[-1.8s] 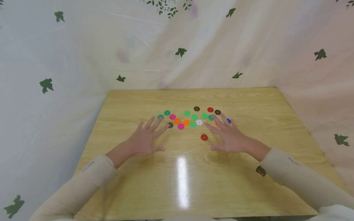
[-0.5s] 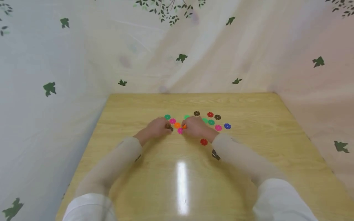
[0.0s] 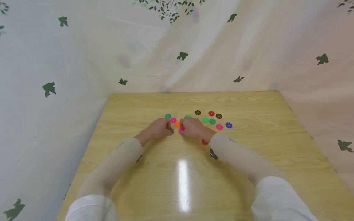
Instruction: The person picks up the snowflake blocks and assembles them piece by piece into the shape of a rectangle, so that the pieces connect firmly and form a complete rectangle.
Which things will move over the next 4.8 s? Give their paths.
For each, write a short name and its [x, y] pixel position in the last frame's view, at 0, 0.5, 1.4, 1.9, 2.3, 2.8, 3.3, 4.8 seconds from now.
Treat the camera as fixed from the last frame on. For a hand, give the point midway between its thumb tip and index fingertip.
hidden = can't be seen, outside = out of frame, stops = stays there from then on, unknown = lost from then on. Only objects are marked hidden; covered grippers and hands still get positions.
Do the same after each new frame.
brown snowflake block: [171, 131] [173, 132] [178, 134] [180, 135] [185, 139] stops
left hand: [171, 131] [173, 131] [178, 133] [181, 132] [184, 137] stops

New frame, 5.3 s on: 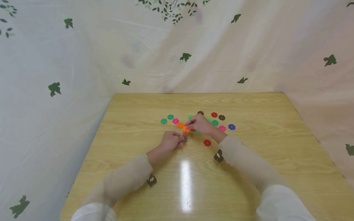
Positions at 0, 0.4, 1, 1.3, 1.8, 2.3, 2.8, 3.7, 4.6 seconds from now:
brown snowflake block: [185, 139] [187, 141] [185, 143] [185, 143] [185, 143] [186, 145] [187, 146] [185, 147] [184, 149]
pink snowflake block: [185, 134] [186, 136] [185, 138] [185, 138] [185, 138] [186, 140] [187, 141] [186, 142] [186, 144]
orange snowflake block: [186, 130] [187, 130] [186, 133] [186, 132] [185, 133] [187, 136] [188, 137] [187, 138] [189, 141]
light green snowflake block: [198, 133] [198, 133] [198, 133] [198, 131] [191, 130] [188, 129] [188, 131] [187, 132] [189, 135]
right hand: [186, 127] [186, 128] [190, 126] [197, 131] [192, 129] [188, 128] [188, 130] [188, 131] [190, 134]

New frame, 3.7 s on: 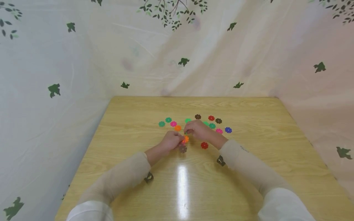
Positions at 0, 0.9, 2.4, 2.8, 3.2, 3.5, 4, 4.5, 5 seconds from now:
brown snowflake block: [183, 149] [181, 151] [184, 148] [183, 149] [182, 151] [183, 151] [181, 151] [183, 154] [182, 157]
white snowflake block: hidden hidden [197, 136] [188, 128] [187, 129] [187, 129] [184, 130] [185, 132] [184, 134]
right hand: [186, 133] [188, 136] [196, 135] [188, 126] [187, 126] [187, 127] [184, 128] [185, 129] [202, 128]

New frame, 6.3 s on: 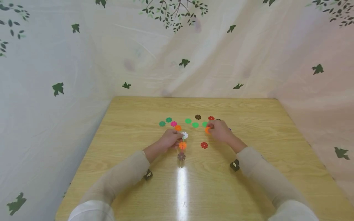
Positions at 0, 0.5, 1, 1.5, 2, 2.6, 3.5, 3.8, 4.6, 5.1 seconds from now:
brown snowflake block: [181, 157] [183, 158] [180, 158] [180, 158] [180, 160] [182, 161] [185, 162] [184, 164] [181, 165] [178, 165]
pink snowflake block: [182, 151] [184, 153] [182, 153] [182, 153] [182, 154] [183, 155] [185, 156] [185, 158] [183, 158] [181, 159]
orange snowflake block: [183, 145] [185, 148] [184, 148] [184, 148] [184, 148] [185, 149] [185, 150] [186, 152] [184, 152] [183, 154]
light green snowflake block: [184, 141] [187, 142] [185, 142] [185, 142] [187, 143] [186, 144] [186, 145] [187, 147] stops
white snowflake block: [185, 136] [188, 137] [187, 137] [187, 137] [188, 138] [188, 139] [187, 139] [188, 142] stops
orange snowflake block: [207, 130] [200, 126] [198, 126] [196, 127] [191, 131] [189, 134] [187, 134] [189, 136] stops
red snowflake block: [204, 145] [204, 145] [204, 145] [204, 145] [204, 145] [204, 145] [202, 143] [196, 131] [190, 131] [190, 132]
right hand: [208, 129] [200, 125] [199, 126] [196, 127] [191, 131] [190, 133] [202, 146] [194, 131] [189, 129] [188, 130]

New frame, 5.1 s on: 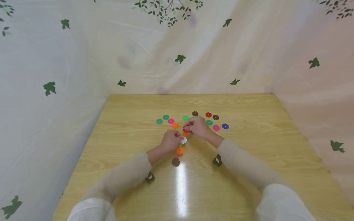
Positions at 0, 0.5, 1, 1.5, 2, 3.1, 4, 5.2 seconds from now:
brown snowflake block: [176, 162] [180, 167] [181, 168] stops
pink snowflake block: [178, 157] [181, 161] [182, 162] stops
orange snowflake block: [180, 151] [182, 155] [182, 156] [182, 156] [182, 156] stops
light green snowflake block: [182, 145] [183, 149] [182, 150] [182, 150] [182, 151] stops
white snowflake block: [184, 141] [183, 143] [182, 144] [182, 145] [181, 145] [182, 146] stops
orange snowflake block: [185, 134] [184, 137] [182, 138] [181, 140] [181, 139] [182, 139] stops
red snowflake block: [186, 130] [185, 134] [181, 134] [181, 135] [181, 135] [180, 136] stops
light green snowflake block: [192, 122] [192, 122] [192, 122] [190, 125] [187, 134] [184, 134] [186, 136] [186, 137]
light green snowflake block: [203, 121] [203, 121] [203, 121] [203, 121] [203, 121] [203, 121] [197, 127] [191, 137]
right hand: [185, 127] [183, 129] [197, 120] [192, 126] [188, 136] [186, 136] [199, 128] [192, 135]

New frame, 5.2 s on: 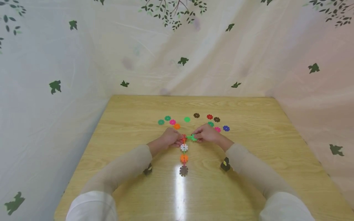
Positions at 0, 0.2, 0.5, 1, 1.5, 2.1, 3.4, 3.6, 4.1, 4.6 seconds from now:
teal snowflake block: [211, 124] [211, 124] [211, 124] [211, 124] [205, 127] [199, 136] stops
pink snowflake block: [217, 130] [217, 130] [217, 130] [217, 130] hidden hidden [217, 129] [212, 132] [206, 136] [204, 135]

